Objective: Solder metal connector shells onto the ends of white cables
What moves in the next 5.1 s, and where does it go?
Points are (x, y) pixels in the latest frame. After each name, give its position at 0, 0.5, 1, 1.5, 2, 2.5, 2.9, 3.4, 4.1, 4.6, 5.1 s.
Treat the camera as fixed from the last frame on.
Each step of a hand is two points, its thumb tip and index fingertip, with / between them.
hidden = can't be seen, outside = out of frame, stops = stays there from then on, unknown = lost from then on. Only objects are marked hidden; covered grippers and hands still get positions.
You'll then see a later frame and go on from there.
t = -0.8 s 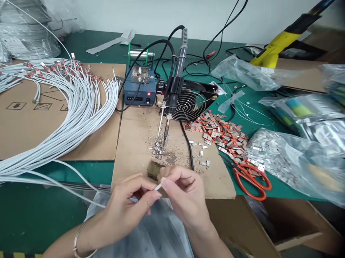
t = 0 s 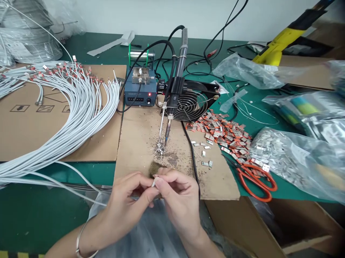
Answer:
white cable: (99, 204) (88, 207) (91, 207) (87, 191) (85, 190) (122, 188) (125, 183) stops
metal USB connector with orange insert: hidden hidden hidden (210, 136) (207, 129) (174, 149) (168, 145) stops
left hand: (155, 187)/(156, 197) (151, 194)/(151, 215) (158, 195)/(155, 212) (138, 183)/(138, 188) (141, 175)/(142, 174) (159, 148)/(159, 152) (160, 149)/(163, 151) stops
right hand: (155, 179)/(158, 190) (157, 196)/(156, 197) (157, 193)/(161, 200) (216, 136)/(214, 136) (211, 129)/(209, 134) (173, 149)/(173, 145) (166, 146)/(166, 145) stops

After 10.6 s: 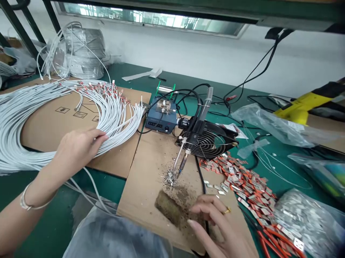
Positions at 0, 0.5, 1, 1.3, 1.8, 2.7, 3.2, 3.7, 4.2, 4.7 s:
white cable: (112, 131) (130, 102) (191, 242) (161, 245) (157, 236) (157, 237) (104, 195) (97, 193) (97, 192) (125, 209)
metal USB connector with orange insert: hidden hidden hidden hidden hidden hidden hidden (229, 174) (227, 171) (188, 186)
left hand: (106, 137)/(105, 139) (117, 119)/(124, 119) outside (169, 252)/outside (160, 243)/(158, 249) (158, 232)/(150, 256) (144, 219)/(141, 228) (140, 200)/(139, 204) (145, 197)/(145, 197) (170, 183)/(168, 186)

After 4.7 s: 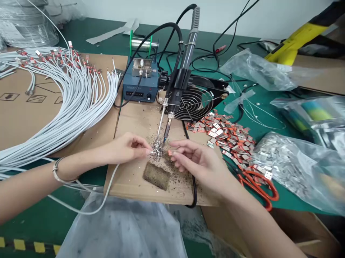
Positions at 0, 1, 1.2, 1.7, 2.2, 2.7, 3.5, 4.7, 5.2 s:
white cable: (107, 193) (113, 183) stops
metal USB connector with orange insert: (172, 153) (166, 146) stops
left hand: (153, 154)/(153, 157) (158, 148)/(162, 149) stops
right hand: (171, 153)/(168, 147) (164, 147)/(165, 145) (164, 148)/(165, 146) (165, 147)/(165, 145) (166, 147)/(166, 144) (165, 146)/(166, 145) (167, 147)/(166, 144) (164, 149)/(165, 145) (165, 149)/(165, 145)

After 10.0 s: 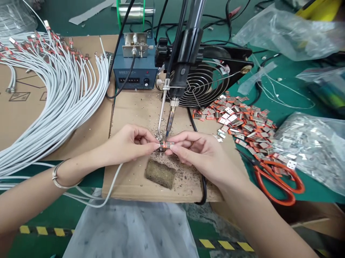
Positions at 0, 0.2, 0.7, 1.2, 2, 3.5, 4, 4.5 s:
white cable: (110, 191) (110, 191) (111, 191) (112, 192) (112, 237) hidden hidden hidden
metal USB connector with orange insert: (169, 145) (169, 145) (170, 145) (169, 146) (183, 183) hidden hidden hidden
white cable: hidden hidden hidden hidden hidden (68, 112) outside hidden
left hand: (160, 146)/(158, 150) (160, 146)/(158, 151) (160, 145)/(159, 150) (161, 145)/(160, 150) (171, 188)/(171, 196) (76, 140)/(80, 133) outside/(17, 87) unknown
right hand: (166, 146)/(166, 143) (167, 146)/(167, 144) (167, 146)/(167, 144) (167, 148)/(167, 144) (184, 186)/(182, 180) unknown

